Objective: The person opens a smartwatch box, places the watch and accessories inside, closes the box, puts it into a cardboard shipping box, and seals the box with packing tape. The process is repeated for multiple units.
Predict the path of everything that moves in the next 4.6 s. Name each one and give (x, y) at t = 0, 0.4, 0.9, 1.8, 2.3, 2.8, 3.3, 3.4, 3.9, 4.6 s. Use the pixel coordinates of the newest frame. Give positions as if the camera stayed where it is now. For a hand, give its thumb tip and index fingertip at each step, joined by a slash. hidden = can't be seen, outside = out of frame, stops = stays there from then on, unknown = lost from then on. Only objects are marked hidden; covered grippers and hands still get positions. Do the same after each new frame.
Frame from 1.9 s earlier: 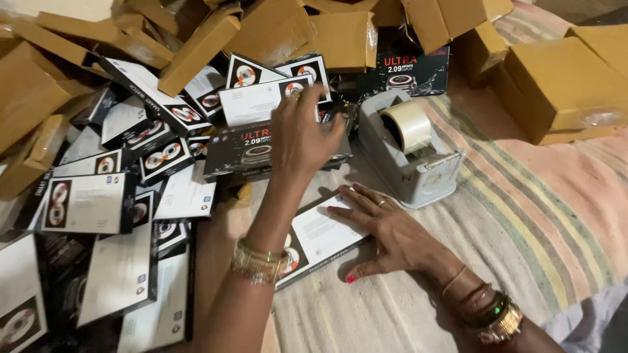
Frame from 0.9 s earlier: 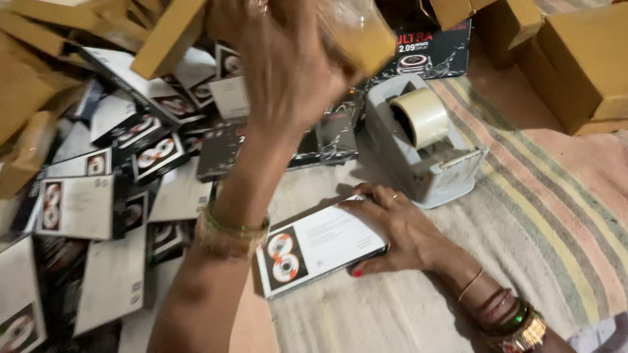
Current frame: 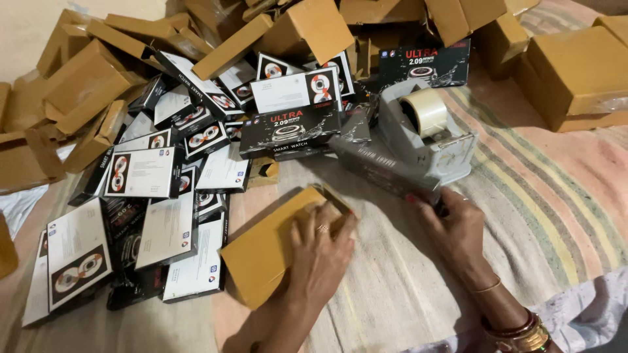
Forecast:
black smartwatch box with orange dot sticker: (385, 169) (408, 178) (394, 178) (358, 187) (348, 203) (348, 202) (355, 195) (359, 197) (369, 195) (370, 196)
flat brown cardboard shipping box: (280, 245) (269, 254) (270, 257) (267, 249) (278, 246) (296, 228) (305, 226) (307, 224) stops
left hand: (355, 244)/(348, 215) (329, 219)/(318, 208) (345, 235)/(311, 207) (341, 258)/(301, 187) (350, 257)/(314, 178) (364, 232)/(330, 157) (358, 252)/(333, 163) (354, 254)/(330, 166) (356, 249)/(332, 170) (355, 247)/(330, 168)
right hand: (418, 200)/(427, 193) (461, 181)/(445, 185) (447, 177)/(435, 182) (391, 161)/(393, 147) (366, 197)/(371, 176) (363, 207)/(352, 191) (367, 210)/(363, 196) (369, 207)/(367, 195) (383, 198)/(379, 202) (384, 193)/(372, 183)

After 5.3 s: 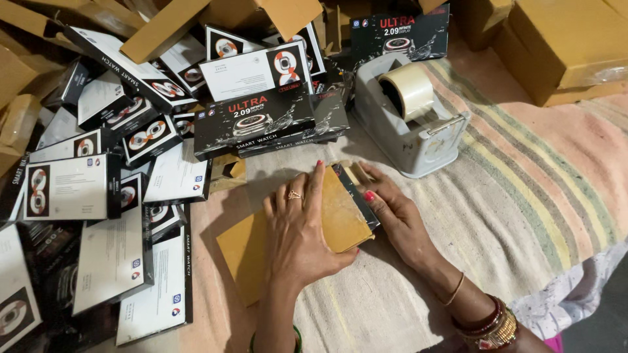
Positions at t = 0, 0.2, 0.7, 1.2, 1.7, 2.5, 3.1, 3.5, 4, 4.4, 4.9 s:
black smartwatch box with orange dot sticker: (354, 195) (350, 201) (336, 201) (362, 174) (371, 179) hidden hidden hidden hidden hidden hidden
flat brown cardboard shipping box: (292, 233) (289, 237) (283, 254) (296, 202) (295, 205) (301, 210) (289, 234) (284, 237) (279, 243) stops
left hand: (350, 255)/(315, 159) (348, 256)/(315, 162) (344, 272)/(315, 174) (329, 243)/(313, 152) (333, 241)/(310, 156) (337, 249)/(310, 154) (359, 250)/(338, 157) (363, 253)/(335, 153) (354, 257)/(343, 171) (343, 253)/(334, 197) (356, 253)/(333, 202)
right hand: (369, 198)/(354, 185) (363, 206)/(348, 194) (351, 219)/(344, 193) (369, 202)/(366, 189) (394, 186)/(384, 192) (370, 199)/(370, 201) (362, 205)/(357, 186) (356, 206)/(355, 200) (349, 220)/(341, 206) (351, 221)/(343, 207) (432, 113)/(449, 109)

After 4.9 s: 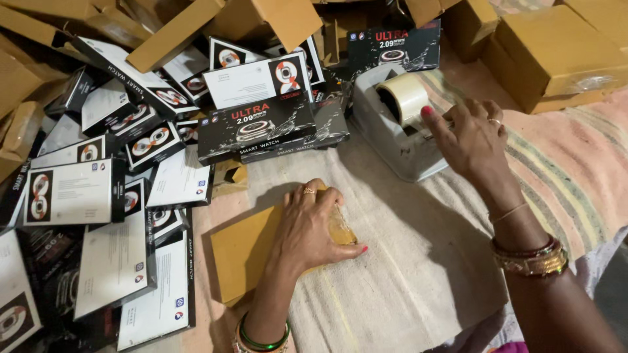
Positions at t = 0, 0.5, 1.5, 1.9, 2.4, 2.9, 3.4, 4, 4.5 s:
flat brown cardboard shipping box: (280, 245) (280, 243) (280, 247) (279, 247) (277, 246) (279, 246) (279, 243) (299, 206) (307, 224)
left hand: (358, 254)/(336, 205) (356, 253)/(335, 206) (360, 257)/(333, 196) (336, 249)/(331, 206) (350, 249)/(333, 200) (333, 259)/(327, 173) (301, 278)/(263, 203) (297, 243)/(276, 211) (326, 245)/(299, 186)
right hand: (430, 118)/(446, 115) (454, 136)/(459, 142) (410, 196)/(403, 194) (335, 216)/(337, 207) (356, 202)/(375, 191) (333, 240)/(331, 206) (343, 238)/(353, 234) (396, 202)/(386, 179) (335, 239)/(326, 206)

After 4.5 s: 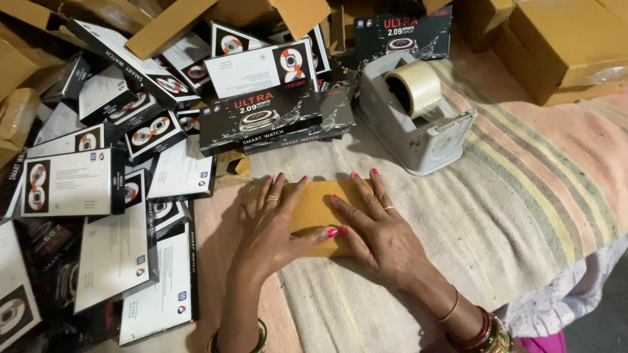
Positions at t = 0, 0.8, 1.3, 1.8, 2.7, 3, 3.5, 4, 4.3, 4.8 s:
flat brown cardboard shipping box: (314, 218) (315, 215) outside hidden hidden hidden hidden hidden hidden hidden
black smartwatch box lid: (260, 116) (260, 116) (260, 116) (260, 116) (248, 148) (324, 198) (311, 200) (311, 187) (314, 188) (338, 162)
white smartwatch box tray: hidden hidden hidden hidden (250, 168) (319, 204) (307, 206) (308, 194) (310, 197) (312, 192)
left hand: (333, 239)/(305, 179) (306, 219)/(292, 169) (301, 204)/(292, 171) (303, 209)/(295, 184) (257, 180)/(258, 160) (302, 194)/(293, 158) (292, 198)/(306, 174) (298, 196)/(282, 159) (297, 198)/(285, 162) (287, 187)/(292, 169)
right hand: (342, 232)/(333, 199) (350, 260)/(340, 181) (585, 34)/outside outside (282, 190)/(271, 119) (321, 228)/(333, 178) (331, 229)/(318, 176) (339, 211)/(308, 171) (343, 216)/(312, 168) (366, 181)/(330, 153)

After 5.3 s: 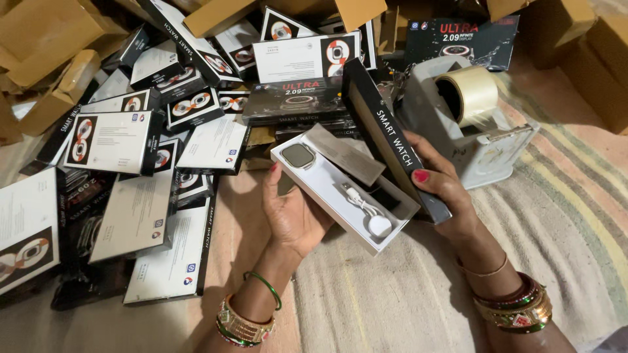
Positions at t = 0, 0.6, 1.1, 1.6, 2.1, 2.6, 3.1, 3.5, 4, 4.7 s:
white smartwatch box tray: (341, 193) (320, 212) (305, 189) (244, 200) (277, 205) (294, 208) (236, 193) (242, 197) (288, 211) (233, 198)
smartwatch body: (297, 155) (285, 163) (293, 159) (301, 155) stops
white charging cable: (367, 211) (343, 234) (340, 201) (340, 201) (344, 173) (302, 222) (268, 209) (274, 218) (313, 237) (265, 216)
black ribbed watch strap: hidden hidden hidden hidden hidden hidden hidden (332, 207) (299, 186) (255, 185)
black ribbed watch strap with buckle: hidden hidden hidden (305, 184) (305, 184) (305, 184) (305, 184) hidden hidden (326, 204)
white paper leaflet: (343, 154) (338, 192) stops
left hand: (272, 167)/(324, 151) (276, 163)/(308, 161) (309, 181)/(263, 147) (200, 186)/(231, 134) (217, 178)/(255, 141) (237, 178)/(284, 144) (158, 188)/(192, 139) (162, 186)/(201, 139) (222, 178)/(255, 147) (152, 192)/(191, 143)
right hand: (423, 179)/(394, 138) (416, 176)/(399, 136) (388, 195)/(391, 145) (351, 222)/(344, 199) (359, 197)/(356, 191) (326, 269)/(319, 226) (317, 249)/(304, 235) (337, 225)/(341, 225) (347, 211)/(341, 201) (319, 229)/(313, 209)

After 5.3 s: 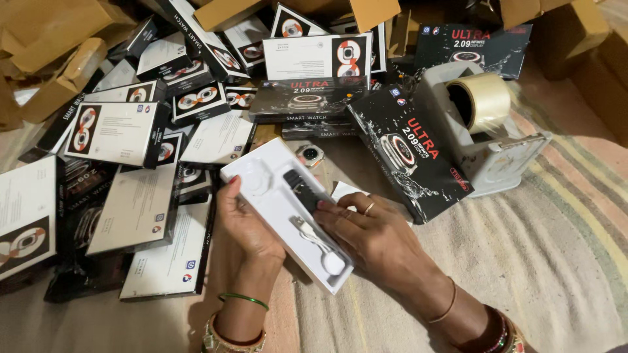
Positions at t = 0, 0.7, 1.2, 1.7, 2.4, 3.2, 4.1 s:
white smartwatch box tray: (291, 211) (259, 204) (263, 206) (259, 199) (308, 228) (316, 242) (328, 251)
smartwatch body: (309, 154) (309, 154) (309, 154) (346, 142) (406, 123) (364, 127) (297, 187)
white charging cable: (318, 244) (288, 225) (287, 237) (281, 226) (302, 264) (306, 277) (327, 281)
black ribbed watch strap with buckle: (304, 193) (281, 192) hidden hidden hidden hidden hidden
white paper leaflet: (351, 193) (348, 182) (282, 197) (286, 196) (326, 243) (333, 257) (350, 267)
left hand: (233, 179)/(265, 147) (178, 183)/(219, 139) (197, 178)/(228, 142) (179, 177)/(224, 133) (254, 168)/(308, 154) (273, 181)/(284, 180) (276, 177)/(290, 173)
right hand: (329, 236)/(320, 213) (373, 214)/(363, 188) (284, 194)/(286, 183) (310, 181)/(301, 148) (423, 85)/(392, 101) (355, 135)/(367, 107) (300, 179)/(304, 169)

